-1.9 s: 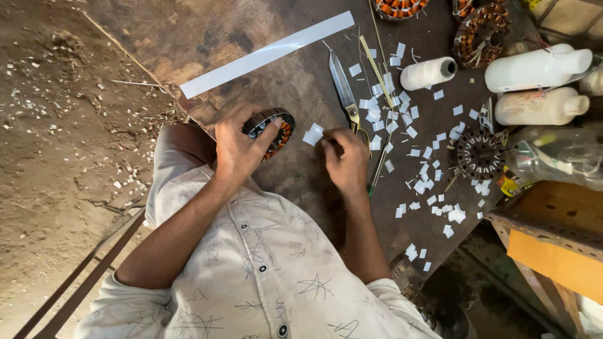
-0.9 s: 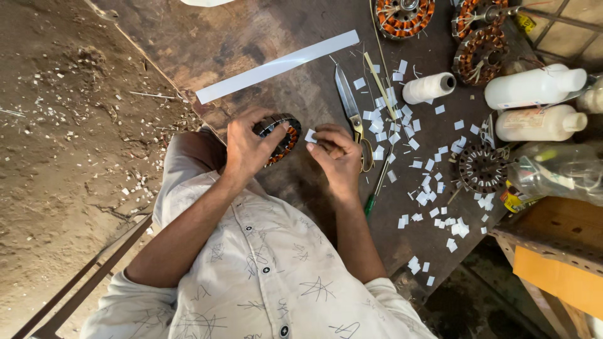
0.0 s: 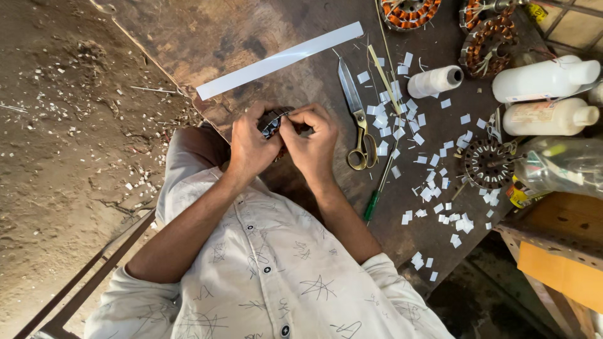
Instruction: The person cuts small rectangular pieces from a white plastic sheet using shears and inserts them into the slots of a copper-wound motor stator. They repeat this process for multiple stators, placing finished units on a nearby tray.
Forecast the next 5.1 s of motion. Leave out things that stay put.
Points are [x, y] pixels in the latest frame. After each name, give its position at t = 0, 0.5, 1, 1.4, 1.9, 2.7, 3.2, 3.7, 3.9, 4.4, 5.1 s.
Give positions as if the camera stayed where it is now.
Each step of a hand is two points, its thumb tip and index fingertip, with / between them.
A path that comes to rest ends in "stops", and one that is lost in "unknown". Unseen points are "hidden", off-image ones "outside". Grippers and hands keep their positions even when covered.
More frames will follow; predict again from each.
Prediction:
small white plastic piece: hidden hidden [323, 135] [321, 137] [318, 140] [284, 118] [286, 116] [285, 117] hidden hidden hidden
left hand: [282, 126]/[278, 112] [284, 124]/[274, 118] [284, 122]/[277, 115] [287, 121]/[281, 114] [285, 122]/[278, 109] [282, 128]/[277, 109] [282, 128]/[278, 109] [281, 130]/[276, 114] [283, 131]/[275, 114] [282, 132]/[275, 113] [283, 133]/[261, 100]
right hand: [283, 120]/[287, 119] [330, 144]/[332, 136] [322, 142]/[326, 126] [322, 139]/[326, 128] [322, 138]/[322, 129] [288, 120]/[291, 120] [287, 124]/[291, 117] [285, 120]/[300, 102] [285, 117]/[302, 89] [287, 116]/[291, 104] [286, 123]/[272, 92]

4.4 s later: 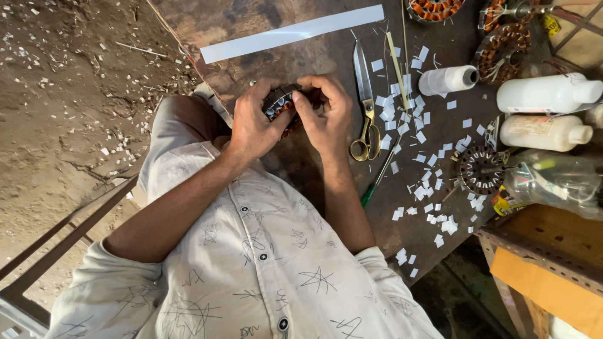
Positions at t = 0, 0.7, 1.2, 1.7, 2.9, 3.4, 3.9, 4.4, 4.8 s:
small white plastic piece: hidden hidden hidden hidden hidden hidden hidden [274, 174] [305, 120]
small white plastic piece: hidden hidden hidden hidden [322, 128] [316, 137] [284, 149] stops
left hand: [287, 111]/[282, 90] [288, 113]/[270, 73] [286, 120]/[272, 82] [288, 124]/[274, 87] [281, 119]/[271, 71] [289, 107]/[294, 61] [292, 106]/[296, 64] [291, 105]/[297, 69] [286, 114]/[284, 87]
right hand: [295, 94]/[302, 82] [294, 102]/[283, 67] [295, 109]/[285, 69] [298, 112]/[290, 76] [325, 135]/[330, 118] [294, 163]/[307, 146] [268, 175]/[287, 153] [268, 187]/[269, 181] [306, 134]/[308, 123]

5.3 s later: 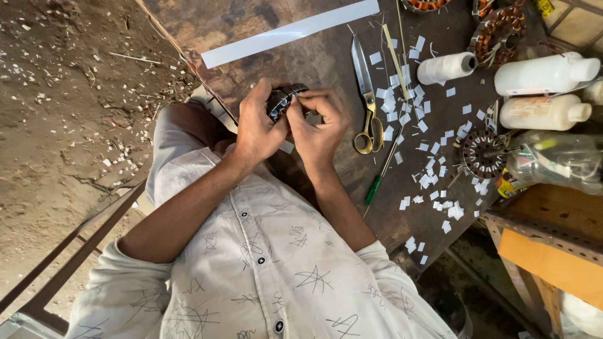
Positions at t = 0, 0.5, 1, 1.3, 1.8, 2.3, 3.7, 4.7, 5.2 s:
copper-wound motor stator: [285, 102] [285, 100] [286, 102] [284, 104] [280, 113] [285, 121] [294, 110] [285, 109] [283, 103]
small white plastic piece: [286, 147] [286, 147] [286, 147] [286, 147] [286, 147] hidden hidden [309, 112] [293, 97]
left hand: [286, 109]/[284, 87] [285, 108]/[281, 90] [285, 111]/[279, 93] [285, 112]/[279, 92] [286, 114]/[273, 100] [293, 120]/[285, 107] [295, 113]/[278, 96] [288, 107]/[282, 79] [286, 109]/[282, 87]
right hand: [296, 100]/[299, 100] [294, 97]/[297, 92] [295, 98]/[327, 57] [295, 98]/[316, 62] [297, 101]/[293, 91] [305, 110]/[305, 101] [309, 108]/[312, 91] [309, 124]/[313, 112] [294, 98]/[297, 100]

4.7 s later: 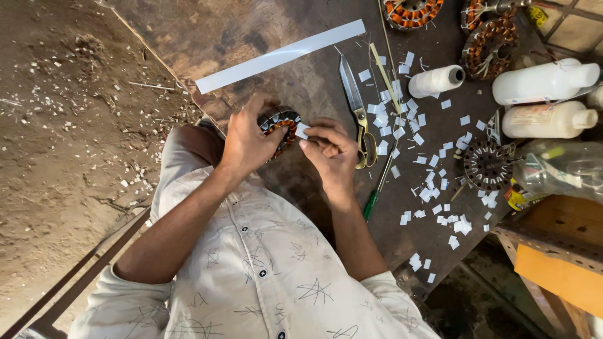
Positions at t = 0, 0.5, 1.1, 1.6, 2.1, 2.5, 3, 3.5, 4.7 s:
small white plastic piece: [302, 131] [286, 118] [285, 114] [287, 117] hidden hidden hidden hidden hidden
small white plastic piece: hidden hidden hidden hidden hidden [325, 133] hidden hidden [282, 120]
left hand: [282, 127]/[274, 101] [280, 129]/[275, 109] [281, 127]/[275, 107] [282, 132]/[274, 115] [281, 133]/[273, 114] [285, 119]/[269, 109] [282, 121]/[266, 108] [281, 119]/[270, 114] [278, 132]/[270, 113]
right hand: [303, 143]/[306, 132] [287, 119]/[290, 120] [285, 120]/[288, 117] [289, 121]/[296, 110] [286, 118]/[307, 81] [327, 120]/[333, 106] [265, 188]/[283, 163] [264, 190]/[265, 181] [283, 122]/[286, 122]

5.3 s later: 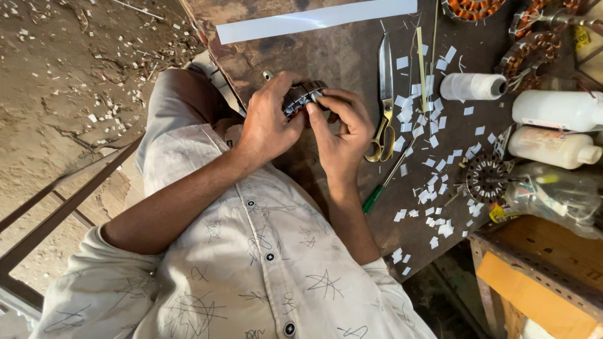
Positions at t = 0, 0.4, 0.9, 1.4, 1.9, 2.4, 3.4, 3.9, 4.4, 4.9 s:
copper-wound motor stator: [303, 98] [305, 100] [307, 103] [306, 112] [308, 124] [310, 124] [311, 106] [293, 111] [284, 114] [283, 112]
left hand: [302, 107]/[300, 82] [303, 114]/[306, 87] [306, 119]/[304, 84] [306, 125]/[294, 74] [309, 140]/[298, 90] [316, 144]/[300, 95] [312, 121]/[299, 71] [294, 112]/[282, 74] [288, 117]/[276, 81] [285, 116]/[274, 81]
right hand: [313, 107]/[319, 99] [316, 103]/[328, 92] [317, 106]/[338, 77] [314, 120]/[311, 70] [320, 136]/[319, 84] [323, 134]/[331, 79] [321, 104]/[326, 58] [407, 62]/[372, 38] [359, 108]/[345, 98] [399, 114]/[412, 107]

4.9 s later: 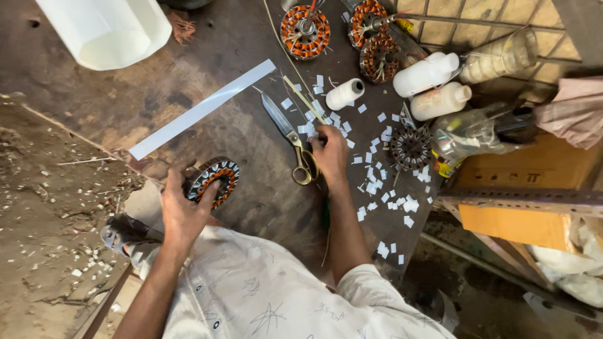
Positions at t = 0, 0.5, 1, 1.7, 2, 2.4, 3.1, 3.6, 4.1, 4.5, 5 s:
copper-wound motor stator: [213, 183] [213, 186] [164, 116] [171, 111] [168, 107] [165, 107] [163, 108] [149, 133] [140, 187] [47, 295] outside
long white plastic strip: [203, 109] [203, 109] [227, 125] [232, 120] [232, 120] [232, 120] [232, 120] [232, 120] [232, 120] [232, 120] hidden
left hand: [216, 185]/[193, 165] [219, 187]/[192, 165] [170, 118]/[146, 69] [176, 109]/[153, 74] [176, 104]/[145, 68] [175, 107]/[138, 62] [180, 109]/[126, 59] [193, 137]/[88, 97] [175, 212]/[88, 176] [83, 282]/[32, 292] outside
right hand: [312, 137]/[318, 128] [275, 125]/[277, 113] [225, 145]/[222, 130] [207, 135]/[205, 112] [190, 121]/[187, 89] [187, 123]/[186, 89] [185, 126]/[196, 78] [188, 146]/[166, 120] [134, 166]/[142, 169] [48, 309]/[41, 299] outside

